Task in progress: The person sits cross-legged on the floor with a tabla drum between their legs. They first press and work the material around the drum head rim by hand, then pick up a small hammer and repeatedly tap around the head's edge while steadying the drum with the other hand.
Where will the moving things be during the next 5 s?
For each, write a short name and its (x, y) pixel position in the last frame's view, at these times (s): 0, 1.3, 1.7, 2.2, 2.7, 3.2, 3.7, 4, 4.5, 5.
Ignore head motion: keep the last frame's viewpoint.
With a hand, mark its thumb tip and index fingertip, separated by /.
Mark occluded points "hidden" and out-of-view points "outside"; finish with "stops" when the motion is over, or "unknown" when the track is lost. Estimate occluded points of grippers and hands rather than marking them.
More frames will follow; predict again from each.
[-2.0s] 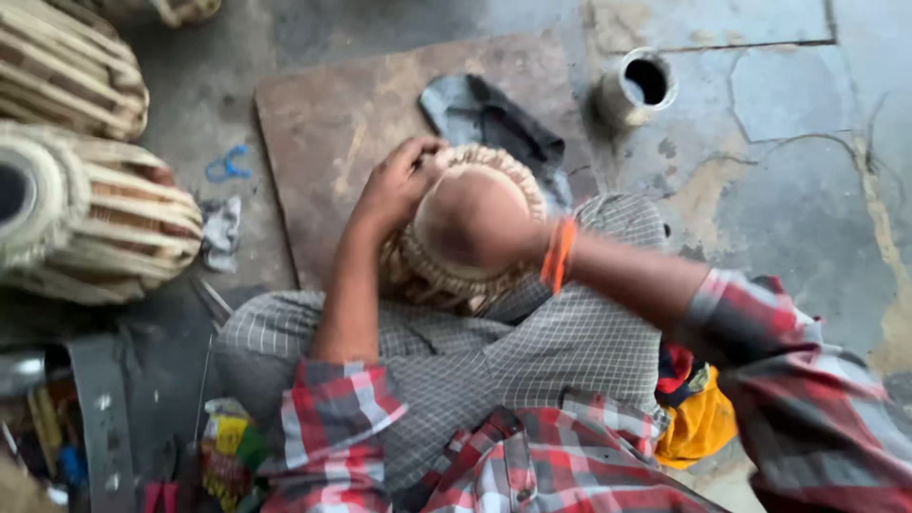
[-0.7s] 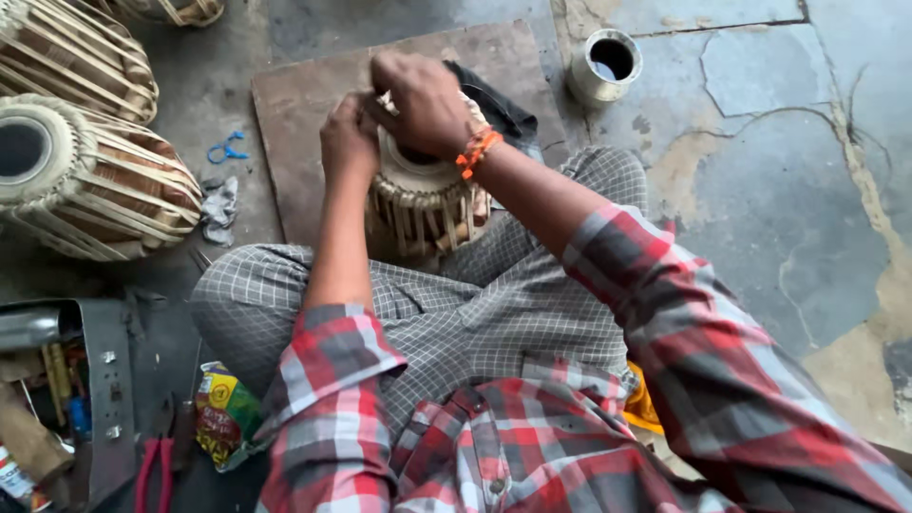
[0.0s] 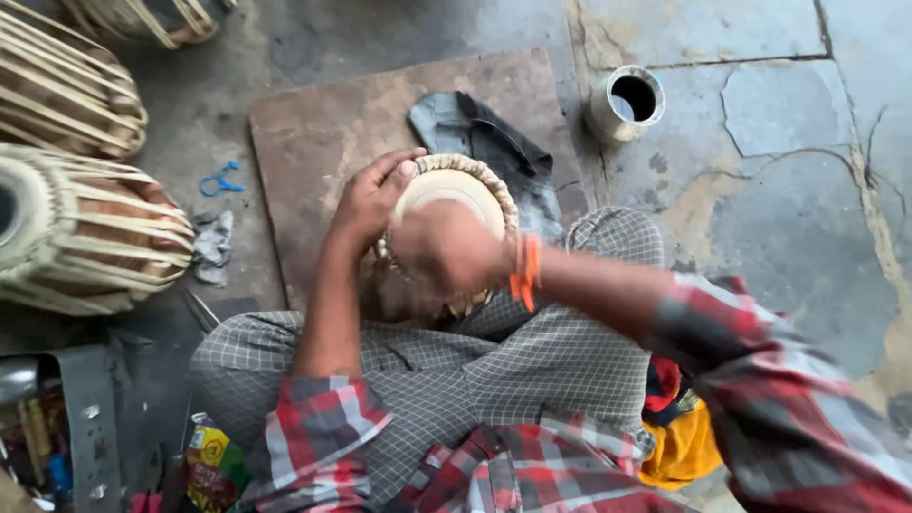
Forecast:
small tabla drum with braided rim: (445, 232) (434, 238) (435, 241) (429, 250) (415, 247) (418, 244) (421, 247) (421, 247) (416, 238) (422, 246)
left hand: (408, 166)/(421, 154) (380, 195)/(378, 175) (421, 216)/(412, 195) (431, 202)/(427, 203) (458, 223)/(447, 231) (472, 226)/(456, 229) (437, 205)/(429, 207) (446, 195)/(437, 198) (464, 219)/(448, 227) (424, 185)/(416, 193)
right hand: (415, 258)/(408, 237) (399, 293)/(369, 261) (417, 182)/(410, 137) (434, 177)/(421, 168) (428, 177)/(416, 169) (431, 173)/(418, 165) stops

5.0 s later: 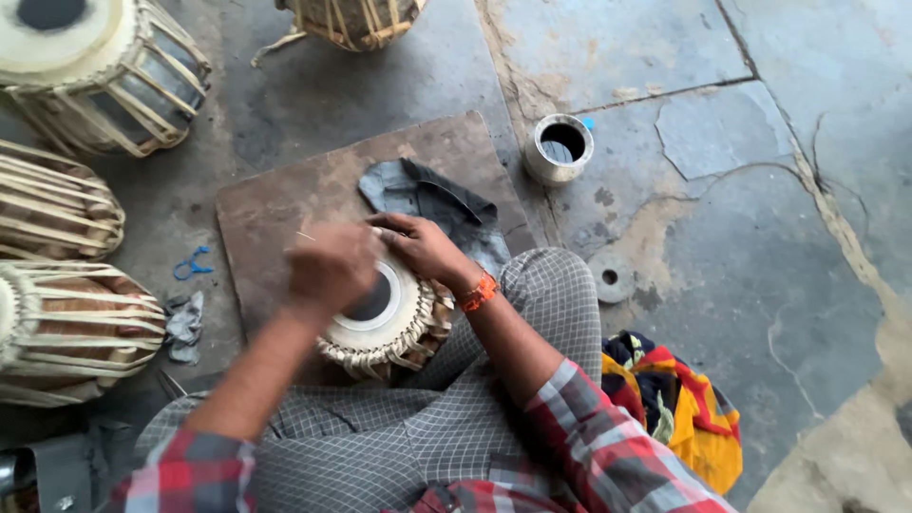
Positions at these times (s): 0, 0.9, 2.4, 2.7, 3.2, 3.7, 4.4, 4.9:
small tabla drum with braided rim: (375, 304) (372, 304) (369, 302) (366, 301) (368, 306) (368, 301) (396, 289) (377, 306)
left hand: (371, 246)/(364, 254) (380, 245)/(374, 252) (385, 256)/(380, 255) (379, 252)/(373, 249) (404, 272)/(390, 273) (386, 241)/(384, 233) (366, 218)/(374, 221) (357, 228)/(375, 232)
right hand: (373, 232)/(364, 224) (388, 240)/(380, 227) (390, 240)/(381, 229) (390, 240)/(379, 228) (388, 239)/(378, 226) (391, 243)/(384, 226) (356, 317)/(357, 298) (338, 326)/(339, 306)

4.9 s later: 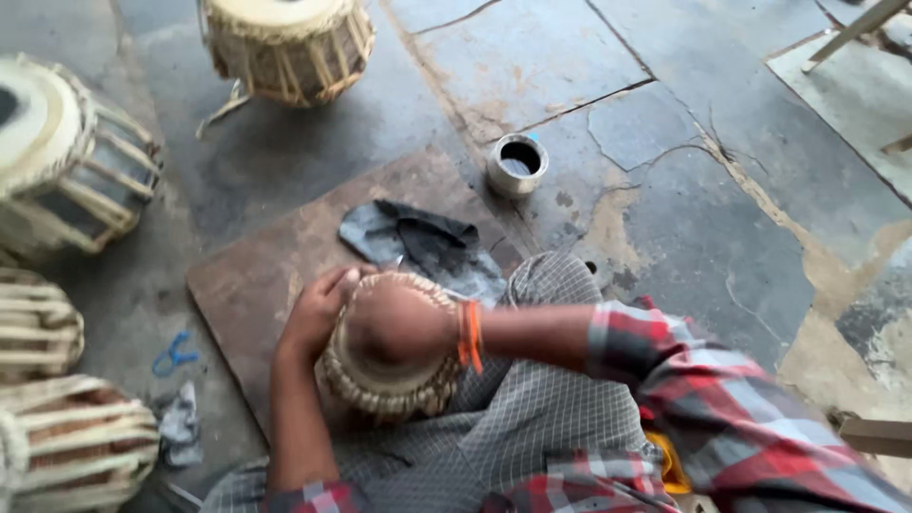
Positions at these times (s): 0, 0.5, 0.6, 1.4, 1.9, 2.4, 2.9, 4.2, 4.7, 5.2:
small tabla drum with braided rim: (390, 346) (387, 353) (387, 351) (390, 350) (393, 346) (406, 346) (408, 330) (411, 322) (421, 336) (407, 324)
left hand: (355, 273)/(370, 275) (340, 279)/(334, 288) (343, 279)/(344, 277) (359, 293)/(361, 279) (358, 285)/(365, 280) (369, 275)/(373, 269) (374, 280)/(361, 268) (371, 274)/(368, 255) (370, 267)/(387, 268) (354, 274)/(350, 275)
right hand: (367, 373)/(364, 352) (362, 377)/(361, 356) (361, 377)/(360, 358) (364, 387)/(368, 365) (371, 414)/(375, 389) (375, 354)/(377, 334) (406, 393)/(408, 370) (391, 396)/(398, 379) (371, 365)/(375, 346) (369, 352)/(378, 340)

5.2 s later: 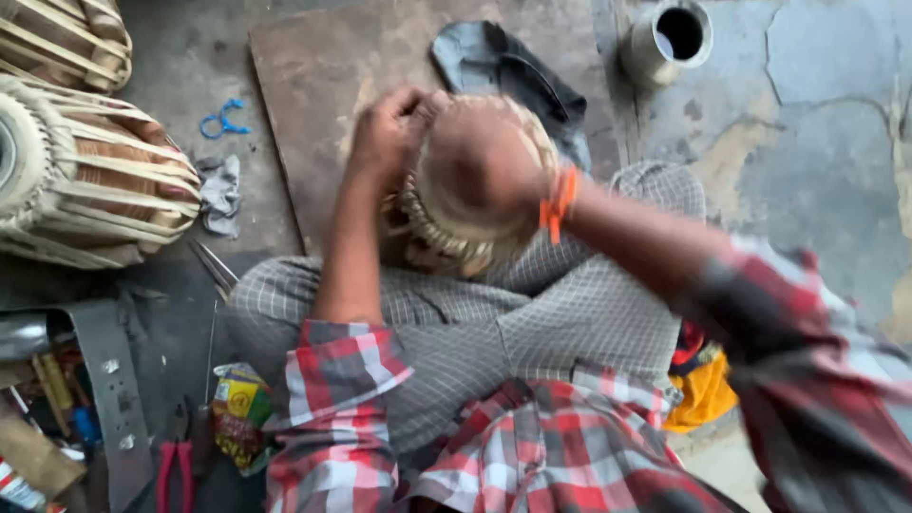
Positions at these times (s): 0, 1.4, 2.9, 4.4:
small tabla drum with braided rim: (467, 185) (481, 181) (481, 181) (455, 171)
smooth black polishing stone: hidden (580, 131) (545, 120) hidden
left hand: (435, 106)/(427, 106) (533, 251)/(504, 183) (496, 277)/(483, 223) (489, 250)/(395, 190)
right hand: (431, 197)/(444, 188) (618, 73)/(599, 97) (526, 127)/(541, 108) (511, 122)/(513, 111)

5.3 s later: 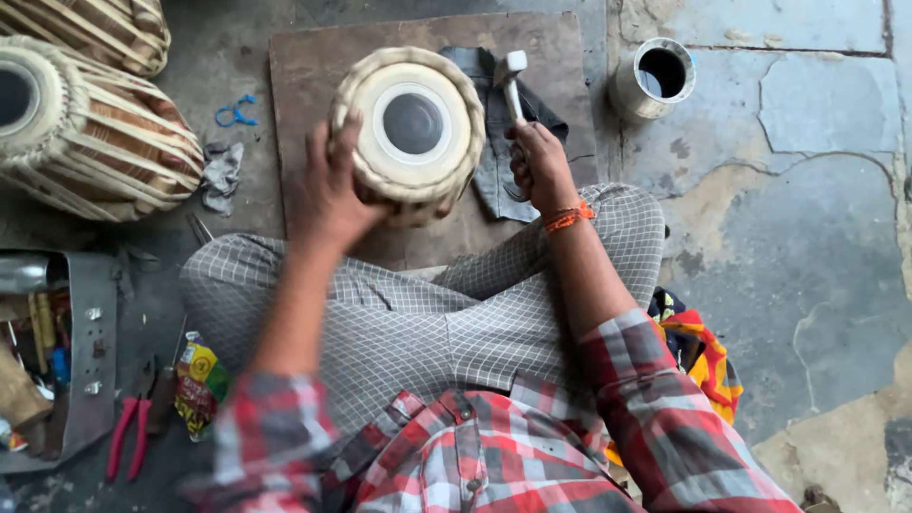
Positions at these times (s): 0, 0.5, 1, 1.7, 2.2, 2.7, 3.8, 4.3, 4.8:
small tabla drum with braided rim: (409, 131) (390, 115) (384, 112) stops
small metal hammer: (513, 94) (539, 91) (535, 127) (499, 147) (499, 165) (565, 132) (513, 179) (523, 170) (520, 167)
left hand: (397, 201)/(350, 109) (414, 194)/(333, 121) (421, 199)/(335, 123) (453, 172)/(425, 100) (454, 179)/(433, 105) (455, 189)/(431, 106) (424, 192)/(335, 129) (410, 210)/(358, 133) (450, 196)/(415, 113)
right hand: (516, 112)/(507, 128) (543, 118)/(531, 147) (532, 152)/(521, 179) (506, 177)/(496, 182) (494, 197)/(503, 202) (544, 171)/(545, 162) (515, 193)/(507, 191) stops

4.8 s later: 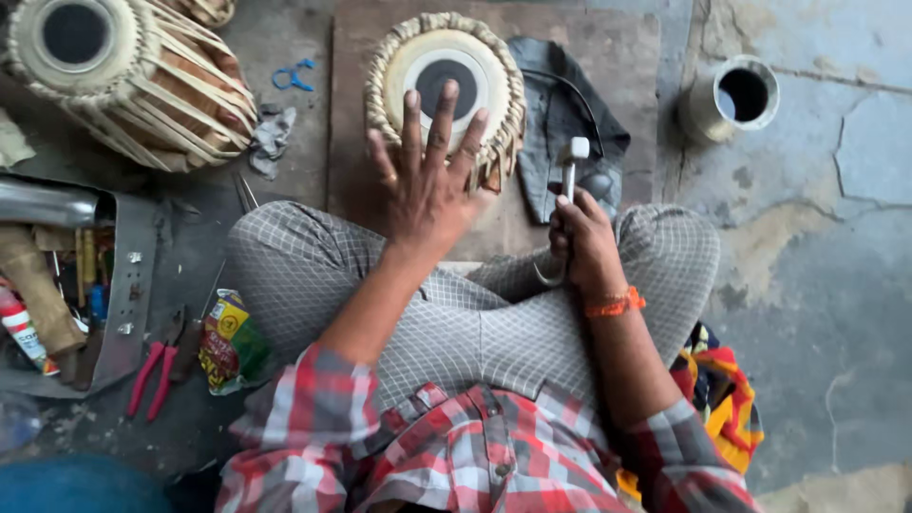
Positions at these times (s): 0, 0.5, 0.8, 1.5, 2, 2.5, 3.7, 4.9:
small metal hammer: (571, 174) (543, 189) (556, 183) (560, 171) (516, 182) (584, 174) (583, 164) (608, 140)
left hand: (499, 195)/(480, 106) (452, 203)/(433, 124) (464, 191)/(401, 100) (508, 180)/(488, 101) (494, 181)/(478, 105) (511, 178)/(491, 105) (525, 178)/(499, 90) (487, 169)/(413, 101)
right hand: (563, 200)/(551, 190) (548, 210)/(531, 218) (558, 202)/(536, 207) (565, 202)/(551, 202) (512, 204)/(511, 217) (574, 196)/(569, 188) (586, 190)/(579, 171) (610, 169)/(607, 146)

